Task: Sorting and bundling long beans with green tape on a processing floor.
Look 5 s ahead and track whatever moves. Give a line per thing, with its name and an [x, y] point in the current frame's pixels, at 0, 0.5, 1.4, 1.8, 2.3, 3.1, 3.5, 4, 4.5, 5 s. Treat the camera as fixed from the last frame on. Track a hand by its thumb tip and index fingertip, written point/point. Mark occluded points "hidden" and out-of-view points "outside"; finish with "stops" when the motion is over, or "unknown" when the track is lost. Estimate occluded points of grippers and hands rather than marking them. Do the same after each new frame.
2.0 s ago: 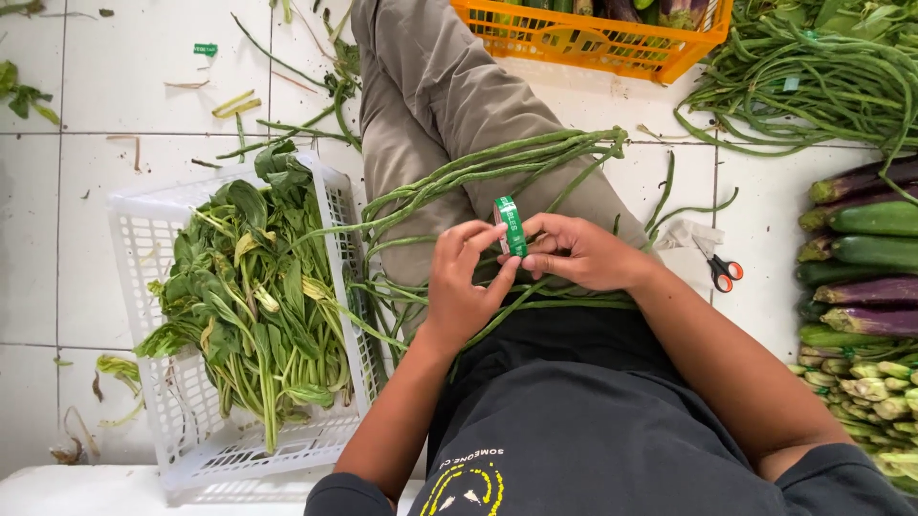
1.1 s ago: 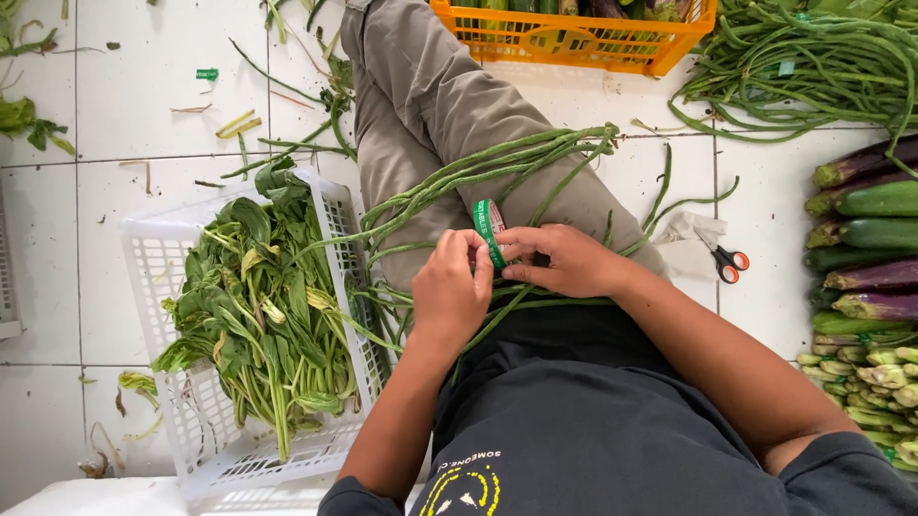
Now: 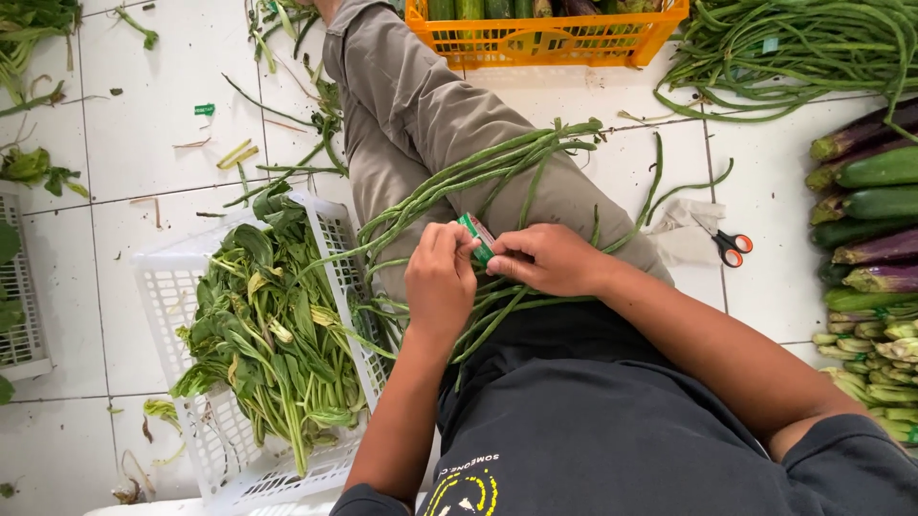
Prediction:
roll of green tape: [478, 239] [482, 241] [504, 257] [501, 265] [498, 267] [500, 270] [500, 271] [500, 270] [496, 266] [494, 257]
black and orange scissors: [726, 241] [726, 241] [726, 241] [730, 252] [782, 220] [556, 255] [546, 254] [542, 255] [651, 190] [723, 279]
left hand: [478, 237]/[468, 248] [472, 216]/[461, 226] [484, 246]/[474, 252] [477, 258]/[474, 255] [477, 259]/[472, 262] [483, 264]/[477, 260] [485, 264]/[477, 260] [484, 261]/[477, 258] [480, 257]/[450, 244] [511, 281]/[466, 247]
right hand: [495, 259]/[502, 267] [489, 264]/[523, 272] [729, 200]/[737, 183] [737, 264]/[737, 245] [775, 235]/[792, 219] [596, 276]/[560, 234] [585, 268]/[545, 234] [578, 266]/[544, 239] [662, 216]/[672, 182] [715, 311]/[720, 304]

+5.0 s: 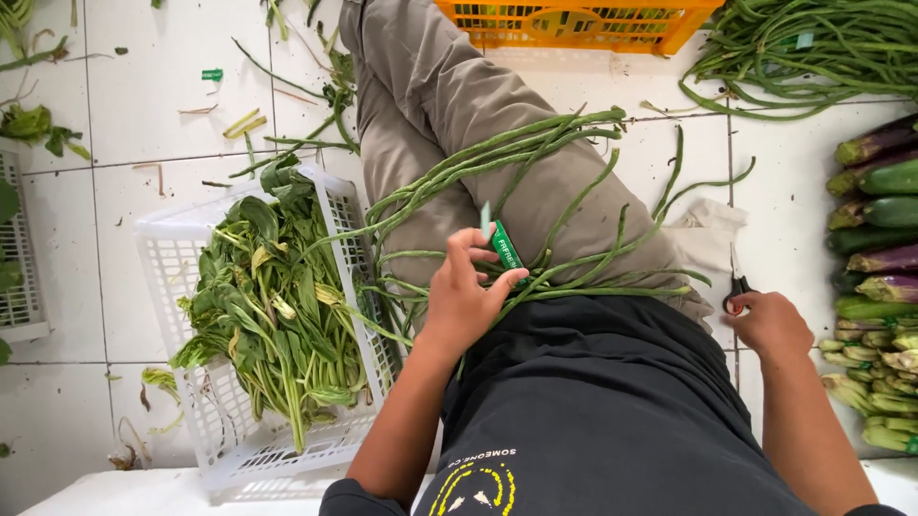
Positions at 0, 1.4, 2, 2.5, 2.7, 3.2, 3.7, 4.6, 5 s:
roll of green tape: [506, 251] [503, 253] [399, 139] [425, 124] stops
strip of green tape: [486, 219] [538, 280] [625, 250] [630, 248] [648, 237] [709, 222] [720, 224] [749, 212] [771, 210]
bunch of long beans: [521, 288] [521, 288] [521, 288] [521, 288] [515, 281] [530, 273] [543, 274] stops
left hand: [523, 276]/[478, 239] [525, 283]/[473, 236] [431, 157]/[387, 102] [507, 217]/[495, 206] [560, 282]/[538, 249] [587, 268]/[577, 233] [593, 262]/[596, 247] [609, 268]/[596, 256] [606, 255]/[595, 250]
right hand: [727, 316]/[732, 309] [556, 286]/[565, 285] [641, 272]/[642, 266] [640, 270]/[650, 262] [651, 269]/[659, 250] [666, 306]/[708, 235] [670, 286]/[728, 232] [677, 259]/[754, 218] [694, 250]/[770, 219]

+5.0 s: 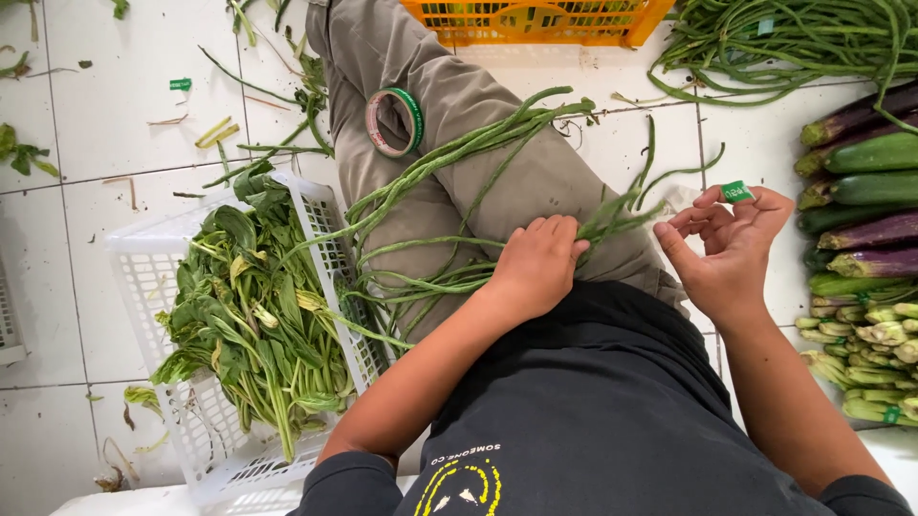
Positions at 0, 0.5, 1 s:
strip of green tape: [736, 192] [677, 180] [722, 192]
bunch of long beans: [521, 262] [519, 262] [476, 244]
left hand: [581, 245]/[570, 241] [584, 231]/[571, 224] [545, 213]/[539, 199]
right hand: [665, 235]/[735, 201] [597, 228]/[672, 194] [642, 230]/[705, 200]

